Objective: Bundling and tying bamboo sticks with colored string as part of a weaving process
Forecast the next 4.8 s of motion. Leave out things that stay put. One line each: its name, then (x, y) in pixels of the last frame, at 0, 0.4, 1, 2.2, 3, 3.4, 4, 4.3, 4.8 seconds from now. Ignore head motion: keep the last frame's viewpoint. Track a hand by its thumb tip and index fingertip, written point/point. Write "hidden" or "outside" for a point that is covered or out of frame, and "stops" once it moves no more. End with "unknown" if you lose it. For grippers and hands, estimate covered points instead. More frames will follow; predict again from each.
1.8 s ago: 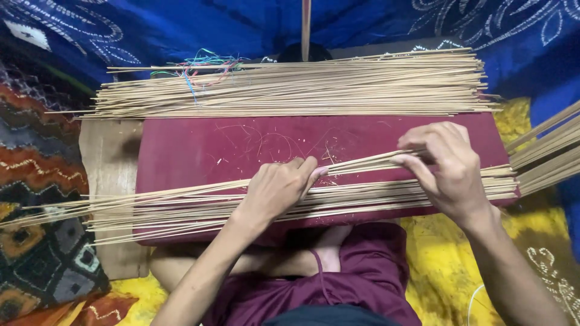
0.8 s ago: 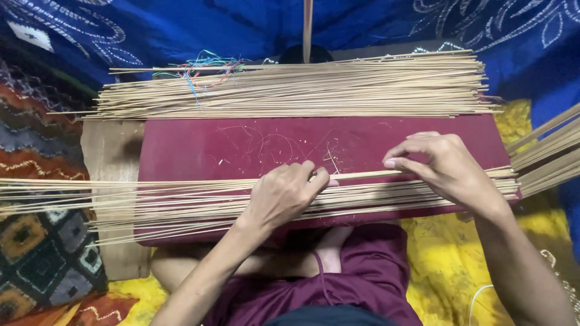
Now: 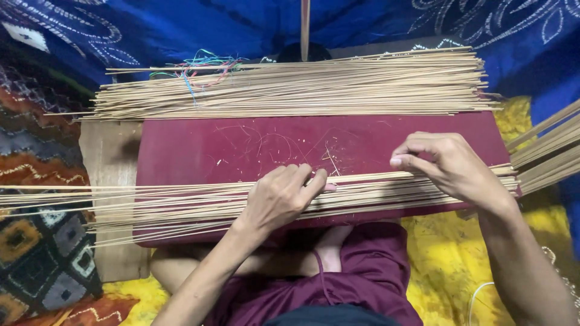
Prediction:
bundle of bamboo sticks: (222, 188) (222, 189) (222, 185) (220, 186) (220, 185) (220, 186) (249, 165) (239, 171) (211, 193)
left hand: (322, 177)/(319, 168) (327, 181)/(321, 170) (317, 173)/(305, 169) (315, 174)/(301, 170) (313, 176)/(300, 174) (313, 177)/(300, 175) (246, 162)/(222, 171) (247, 169)/(228, 169) (277, 178)/(253, 180)
right hand: (396, 164)/(396, 163) (405, 140)/(401, 139) (413, 180)/(406, 166) (405, 167)/(400, 157) (427, 141)/(426, 154) (412, 169)/(405, 162) (408, 158)/(433, 157) (393, 163)/(420, 163) (450, 120)/(436, 130)

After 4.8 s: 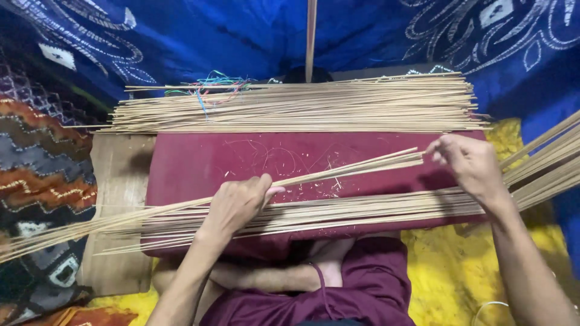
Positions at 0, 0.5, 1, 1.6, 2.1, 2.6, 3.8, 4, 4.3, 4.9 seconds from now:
bundle of bamboo sticks: (217, 201) (241, 210) (269, 211) (300, 215) (304, 219) (307, 223) (290, 197) (341, 189) (300, 200) (332, 202)
left hand: (280, 188)/(258, 190) (312, 204)/(295, 199) (329, 201)/(306, 193) (243, 214)/(228, 220) (254, 223)/(234, 219) (260, 235)/(240, 221) (307, 203)/(303, 189) (207, 196)/(207, 189) (268, 206)/(266, 202) (225, 217)/(219, 203)
right hand: (442, 139)/(430, 149) (486, 140)/(399, 139) (363, 207)/(372, 175) (430, 208)/(451, 189) (422, 219)/(429, 188) (416, 224)/(432, 194) (423, 177)/(429, 176) (479, 195)/(487, 180) (396, 196)/(402, 186) (417, 202)/(422, 197)

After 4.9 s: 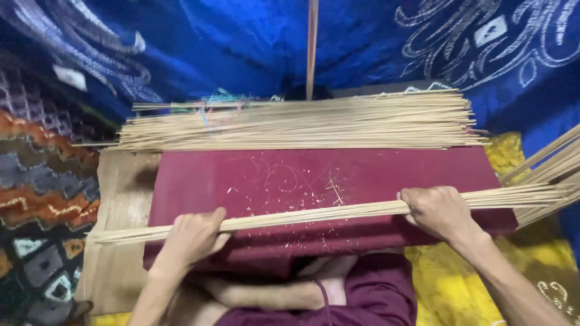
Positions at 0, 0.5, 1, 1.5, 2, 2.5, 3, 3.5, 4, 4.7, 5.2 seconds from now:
bundle of bamboo sticks: (326, 214) (306, 224) (332, 218) (333, 213) (335, 218) (272, 231) (234, 235) (235, 236) (237, 241) (228, 242) (233, 250)
left hand: (222, 236)/(215, 223) (313, 233)/(304, 218) (167, 246)/(157, 241) (170, 244)/(147, 223) (249, 237)/(241, 229) (295, 221)/(294, 220) (296, 214)/(293, 214) (303, 214)/(298, 215) (315, 224)/(315, 221) (312, 214)/(300, 217) (315, 232)/(316, 229)
right hand: (408, 208)/(412, 203) (362, 206)/(367, 207) (444, 209)/(438, 195) (449, 203)/(444, 190) (419, 202)/(419, 202) (385, 203)/(389, 202) (373, 225)/(381, 183) (487, 178)/(410, 156) (460, 185)/(371, 165) (410, 209)/(404, 202) (460, 181)/(385, 141)

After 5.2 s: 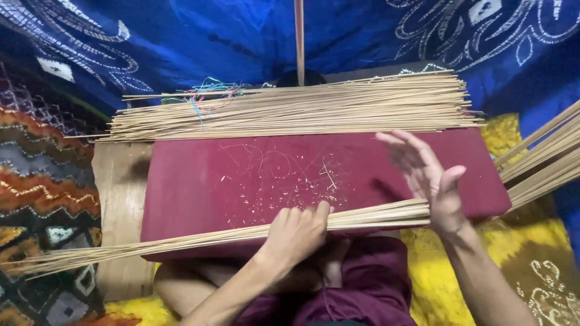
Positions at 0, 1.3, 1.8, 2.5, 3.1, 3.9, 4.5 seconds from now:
bundle of bamboo sticks: (231, 235) (234, 235) (220, 242) (210, 260) (206, 219) (221, 224) (219, 225)
left hand: (317, 219)/(318, 216) (323, 219)/(313, 216) (316, 224)/(312, 219) (316, 251)/(301, 249) (324, 223)/(304, 206) (329, 224)/(303, 215) (328, 229)/(299, 221)
right hand: (476, 174)/(395, 127) (443, 178)/(366, 162) (381, 207)/(382, 206) (374, 226)/(380, 221) (387, 213)/(401, 216) (463, 161)/(385, 143) (459, 173)/(375, 163)

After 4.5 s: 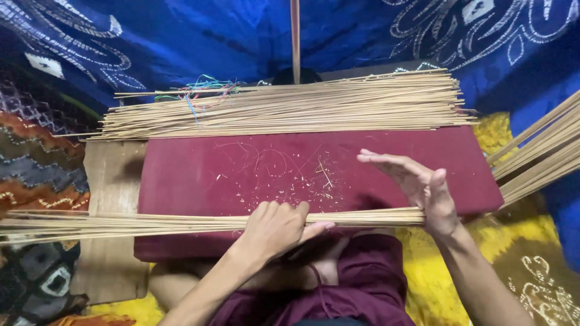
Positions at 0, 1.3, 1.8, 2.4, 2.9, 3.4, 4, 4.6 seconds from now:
bundle of bamboo sticks: (213, 224) (207, 236) (208, 242) (208, 244) (212, 242) (213, 236) (203, 236) (214, 235)
left hand: (324, 226)/(294, 218) (325, 210)/(324, 206) (323, 225)/(314, 222) (333, 235)/(299, 228) (331, 229)/(296, 236) (340, 213)/(303, 238) (361, 215)/(333, 232) (333, 238)/(307, 220)
right hand: (453, 167)/(370, 159) (386, 217)/(383, 212) (376, 226)/(378, 218) (504, 172)/(427, 135) (490, 164)/(408, 136) (478, 191)/(415, 144) (383, 217)/(383, 208) (409, 209)/(408, 199)

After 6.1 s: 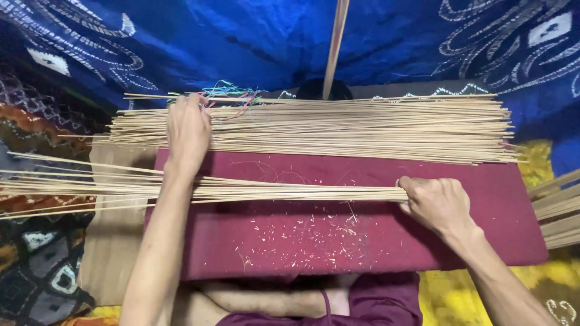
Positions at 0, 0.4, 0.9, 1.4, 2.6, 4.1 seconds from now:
bundle of bamboo sticks: (227, 190) (226, 193) (226, 192) (233, 194) (250, 188) (218, 214)
pink string: (236, 107) (230, 97) (215, 66) (268, 73) (337, 171) (310, 110)
left hand: (203, 111)/(204, 105) (200, 97)/(203, 101) (180, 48)/(181, 42) (230, 84)/(230, 88) (254, 136)/(243, 146) (222, 112)/(224, 103)
right hand: (405, 197)/(414, 195) (399, 195)/(408, 190) (404, 192)/(405, 183) (403, 199)/(412, 193) (427, 214)/(434, 200) (393, 204)/(378, 164)

